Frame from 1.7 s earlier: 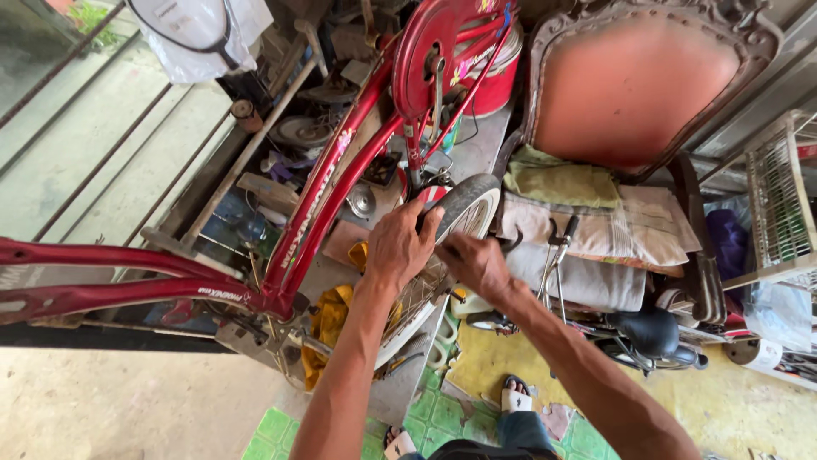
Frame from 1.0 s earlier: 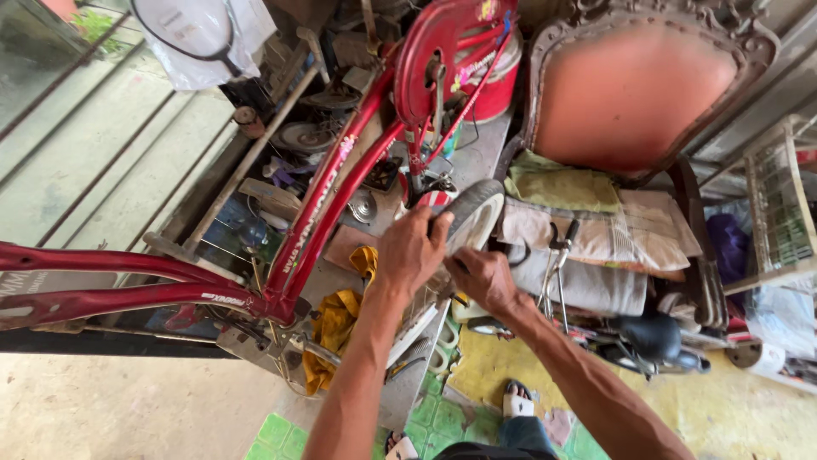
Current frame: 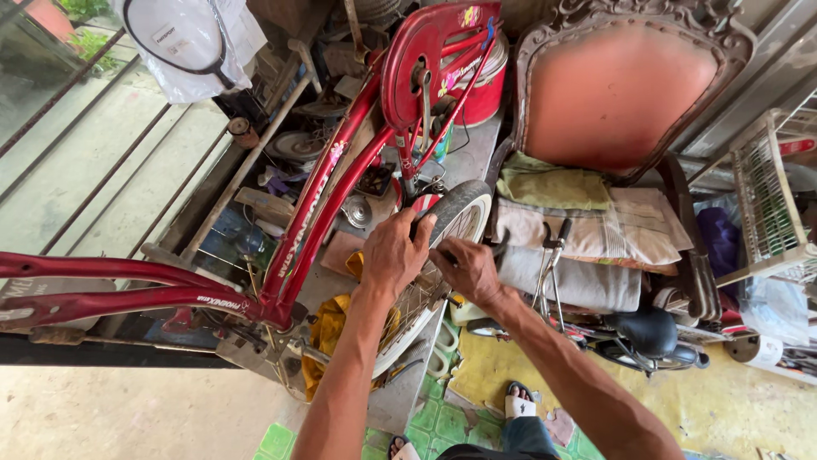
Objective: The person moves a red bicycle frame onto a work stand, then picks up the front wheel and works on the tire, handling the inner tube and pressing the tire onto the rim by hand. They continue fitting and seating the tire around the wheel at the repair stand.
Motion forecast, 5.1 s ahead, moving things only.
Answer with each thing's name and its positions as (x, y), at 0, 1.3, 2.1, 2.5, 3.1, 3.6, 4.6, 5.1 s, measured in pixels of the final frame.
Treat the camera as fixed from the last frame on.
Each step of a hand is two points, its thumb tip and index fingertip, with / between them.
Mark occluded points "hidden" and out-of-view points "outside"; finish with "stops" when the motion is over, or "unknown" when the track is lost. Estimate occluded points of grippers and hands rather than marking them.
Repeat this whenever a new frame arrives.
small wooden-handled brush: (442, 257) (440, 255) (439, 258) (437, 262) (438, 269) (437, 274) (436, 271) (437, 263)
left hand: (432, 216)/(419, 217) (431, 216)/(417, 222) (425, 219)/(412, 229) (423, 221)/(410, 228) (424, 219)/(411, 228) (420, 219)/(407, 228) (421, 222)/(406, 231) (426, 225)/(411, 235)

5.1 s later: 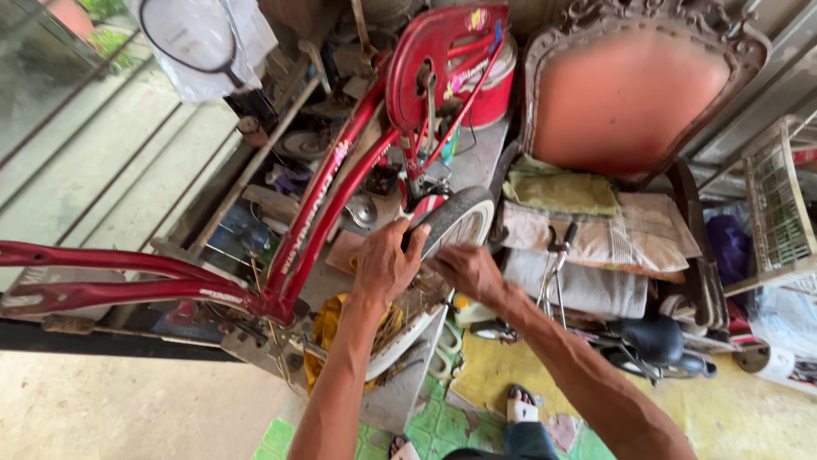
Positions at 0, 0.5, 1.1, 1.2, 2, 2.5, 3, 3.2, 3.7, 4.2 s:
small wooden-handled brush: (437, 263) (432, 265) (436, 265) (430, 268) (430, 280) (426, 275) (431, 278) stops
right hand: (431, 267)/(445, 267) (428, 267)/(440, 267) (438, 262)/(433, 258) (432, 264)/(428, 255) (426, 276)/(426, 257) (426, 277)/(424, 258) (425, 274)/(428, 253) (424, 272)/(427, 248) (431, 271)/(432, 254) (435, 272)/(431, 254)

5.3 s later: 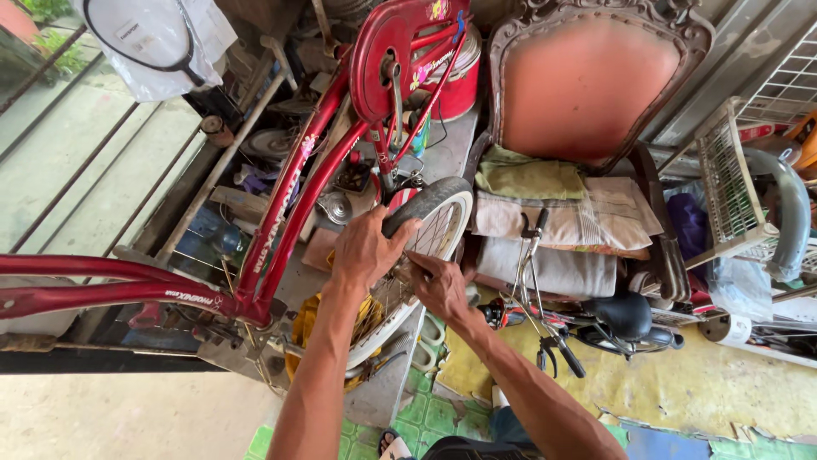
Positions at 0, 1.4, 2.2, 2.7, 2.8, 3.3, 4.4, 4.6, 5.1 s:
left hand: (418, 222)/(387, 214) (428, 222)/(397, 220) (434, 221)/(402, 215) (435, 224)/(405, 218) (434, 224)/(405, 218) (428, 225)/(402, 226) (432, 230)/(403, 231) (428, 226)/(401, 222) (430, 216)/(401, 212)
right hand: (413, 263)/(408, 248) (402, 255)/(408, 256) (424, 259)/(426, 259) (428, 262)/(431, 262) (428, 266)/(430, 266) (426, 267)/(427, 264) (428, 268)/(428, 269) (425, 273)/(426, 274) (416, 262)/(419, 260)

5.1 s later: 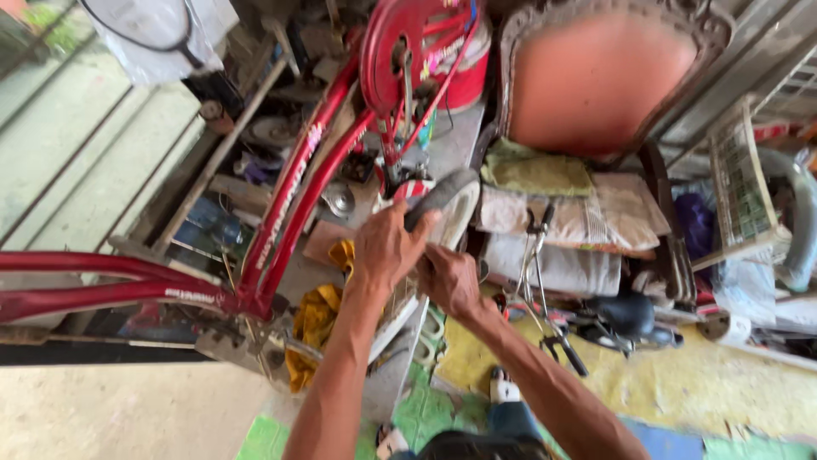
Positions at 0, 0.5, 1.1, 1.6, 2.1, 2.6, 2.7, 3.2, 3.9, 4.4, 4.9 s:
small wooden-handled brush: hidden (429, 258) (417, 260) (412, 265) (418, 270) (425, 254) (421, 250) (419, 264) (428, 261) (420, 269) (419, 256)
left hand: (436, 211)/(406, 206) (430, 212)/(400, 207) (424, 209)/(394, 212) (421, 206)/(392, 208) (422, 209)/(393, 208) (425, 214)/(396, 215) (424, 216)/(396, 215) (422, 219)/(397, 214) (428, 218)/(401, 215) (430, 209)/(407, 199) (428, 205)/(400, 199)
right hand: (420, 258)/(423, 255) (426, 261)/(422, 246) (410, 254)/(407, 236) (412, 260)/(411, 238) (416, 261)/(414, 241) (416, 258)/(407, 245) (417, 255)/(406, 244) (424, 263)/(410, 253) (419, 260)/(410, 249) (419, 260)/(418, 239) (414, 256)/(415, 232)

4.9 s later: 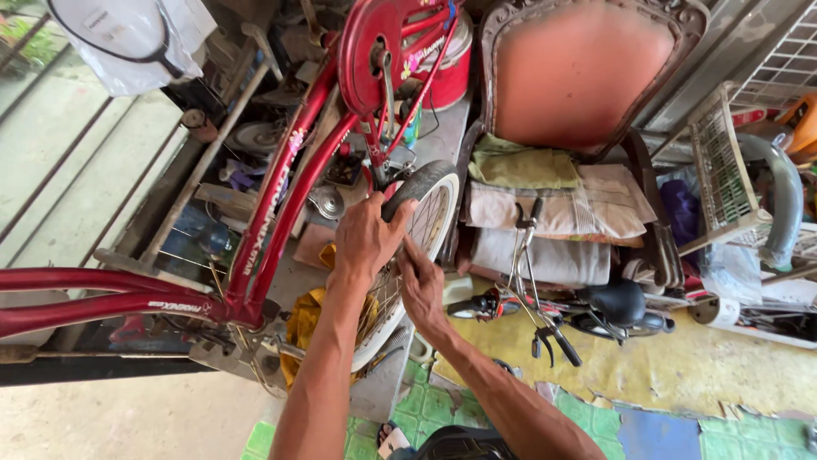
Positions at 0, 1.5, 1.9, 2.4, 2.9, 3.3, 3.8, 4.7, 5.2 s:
small wooden-handled brush: (407, 256) (410, 263) (416, 266) (422, 270) (429, 274) (415, 243) (422, 263) (428, 232) (427, 249)
left hand: (413, 204)/(385, 199) (409, 204)/(386, 202) (417, 203)/(390, 192) (417, 202)/(391, 193) (413, 205)/(386, 206) (413, 212)/(383, 212) (406, 219)/(381, 219) (410, 220)/(386, 219) (411, 218)/(388, 214)
right hand: (402, 255)/(402, 231) (401, 256)/(399, 234) (404, 256)/(408, 232) (406, 254)/(406, 233) (426, 269)/(424, 252) (411, 246)/(410, 231) (405, 251)/(399, 242) (436, 251)/(410, 228) (439, 262)/(410, 238)

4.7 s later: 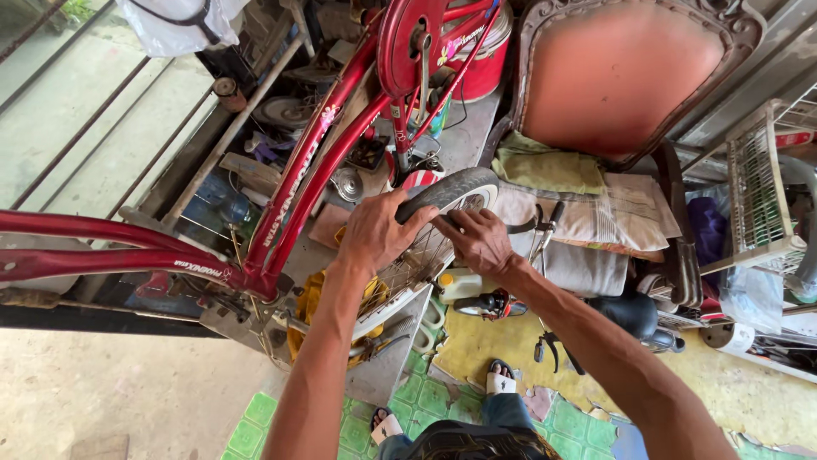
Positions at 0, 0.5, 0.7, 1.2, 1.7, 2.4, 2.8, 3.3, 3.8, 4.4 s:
small wooden-handled brush: (449, 224) (446, 240) (444, 251) (447, 226) (440, 251) (438, 237) (433, 229) (435, 239) (439, 223) (441, 226)
right hand: (455, 243)/(432, 217) (456, 255)/(430, 228) (454, 262)/(431, 242) (438, 225)/(430, 222) (425, 239)/(419, 235) (430, 234)/(430, 223) (428, 230)/(427, 216) (436, 239)/(423, 218) (452, 246)/(425, 218) (441, 229)/(431, 213)

